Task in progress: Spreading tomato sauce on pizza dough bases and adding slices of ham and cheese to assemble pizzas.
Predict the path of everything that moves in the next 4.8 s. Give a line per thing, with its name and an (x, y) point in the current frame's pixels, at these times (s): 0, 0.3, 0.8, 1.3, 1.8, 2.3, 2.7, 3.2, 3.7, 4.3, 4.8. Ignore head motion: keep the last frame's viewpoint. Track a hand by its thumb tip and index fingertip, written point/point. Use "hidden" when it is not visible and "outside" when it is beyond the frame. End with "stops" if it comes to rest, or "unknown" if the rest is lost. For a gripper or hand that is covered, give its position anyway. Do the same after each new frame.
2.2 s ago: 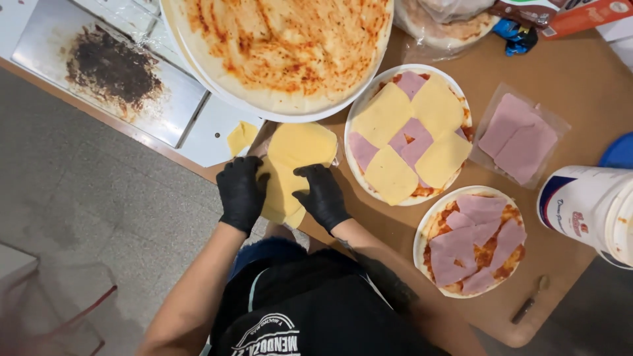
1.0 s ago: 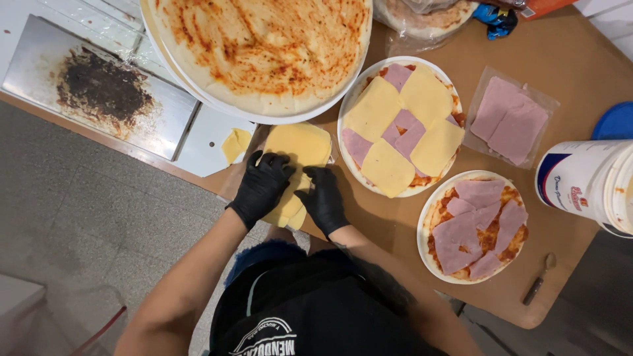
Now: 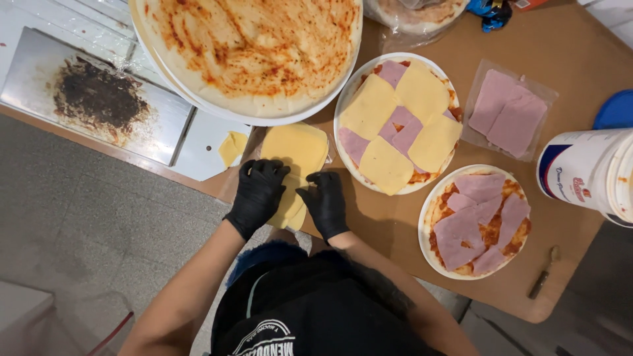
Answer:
yellow cheese slice: (290, 196) (286, 194) (282, 196) (348, 178) (405, 125) stops
yellow cheese slice: hidden hidden hidden hidden (289, 190) (289, 190) (289, 190) (290, 196) (262, 188) (257, 180) (343, 168)
yellow cheese slice: hidden hidden hidden hidden hidden hidden hidden hidden (283, 204) (286, 194) (412, 217)
left hand: (282, 185)/(287, 168) (277, 186)/(281, 170) (275, 193)/(273, 184) (331, 178)/(325, 164) (387, 129)/(391, 101) (287, 198)/(283, 186) (284, 187)/(285, 167) (282, 196)/(283, 190) (253, 199)/(253, 182) (260, 185)/(246, 189) (330, 175)/(316, 181)
right hand: (296, 189)/(309, 176) (293, 188)/(302, 179) (284, 200)/(294, 188) (358, 180)/(366, 170) (415, 126)/(441, 114) (321, 194)/(325, 176) (297, 189)/(303, 179) (298, 209)/(309, 181) (299, 194)/(308, 177) (290, 200)/(301, 188) (417, 220)/(417, 205)

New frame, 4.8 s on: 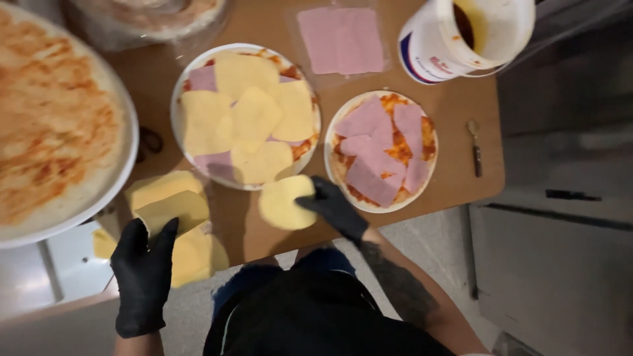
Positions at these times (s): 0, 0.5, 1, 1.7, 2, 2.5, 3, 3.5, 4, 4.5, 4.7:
yellow cheese slice: (173, 213) (308, 175) (382, 204) (360, 164) (355, 165) stops
yellow cheese slice: (287, 202) (398, 110) stops
yellow cheese slice: (166, 190) (166, 190) (166, 190) (166, 190) (166, 190) (166, 190) (168, 206) (131, 224) (133, 270) stops
left hand: (174, 223)/(162, 238) (307, 184)/(302, 184) (390, 199)/(378, 181) (356, 139)/(362, 123) (306, 171)/(309, 155) (162, 272)/(147, 266) (153, 260)/(140, 252) (160, 220)/(123, 214) (123, 270)/(112, 263) stops
right hand: (296, 200)/(295, 185) (411, 111)/(414, 109) (390, 194)/(381, 176) (362, 175)/(381, 164) (350, 175)/(360, 155) (212, 224)/(198, 204) (185, 185)/(176, 168) (151, 217)/(145, 207) (190, 196)/(184, 183) (186, 191)/(178, 185) (192, 190)/(187, 188)

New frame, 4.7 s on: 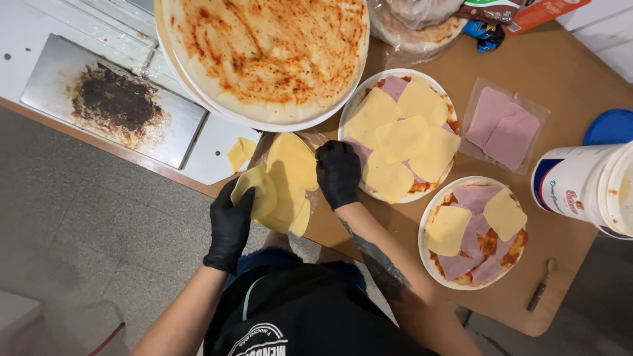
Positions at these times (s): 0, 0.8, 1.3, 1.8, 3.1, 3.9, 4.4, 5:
yellow cheese slice: (256, 191) (285, 187) (394, 203) (464, 238) (507, 254) stops
yellow cheese slice: (294, 160) (384, 212) (470, 294) (452, 270) (466, 274) stops
left hand: (252, 188)/(244, 176) (291, 185)/(282, 175) (405, 205)/(395, 193) (484, 244)/(471, 232) (407, 225)/(416, 208) (289, 173)/(293, 159) (313, 177)/(308, 163) (322, 164)/(315, 159)
right hand: (321, 161)/(320, 158) (420, 202)/(418, 195) (500, 304)/(504, 285) (494, 282)/(515, 266) (469, 224)/(492, 207) (337, 211)/(339, 196) (325, 207)/(326, 194) (340, 213)/(341, 201)

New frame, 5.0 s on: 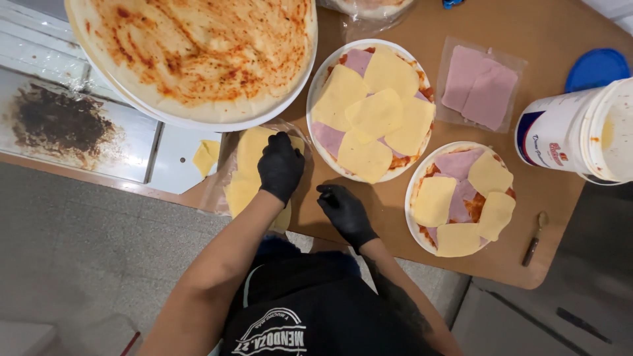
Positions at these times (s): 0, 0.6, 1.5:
left hand: (296, 151)/(286, 147) (278, 145)/(276, 141) (261, 155)/(260, 138)
right hand: (319, 200)/(319, 187) (314, 197)/(313, 184) (289, 149)/(291, 154)

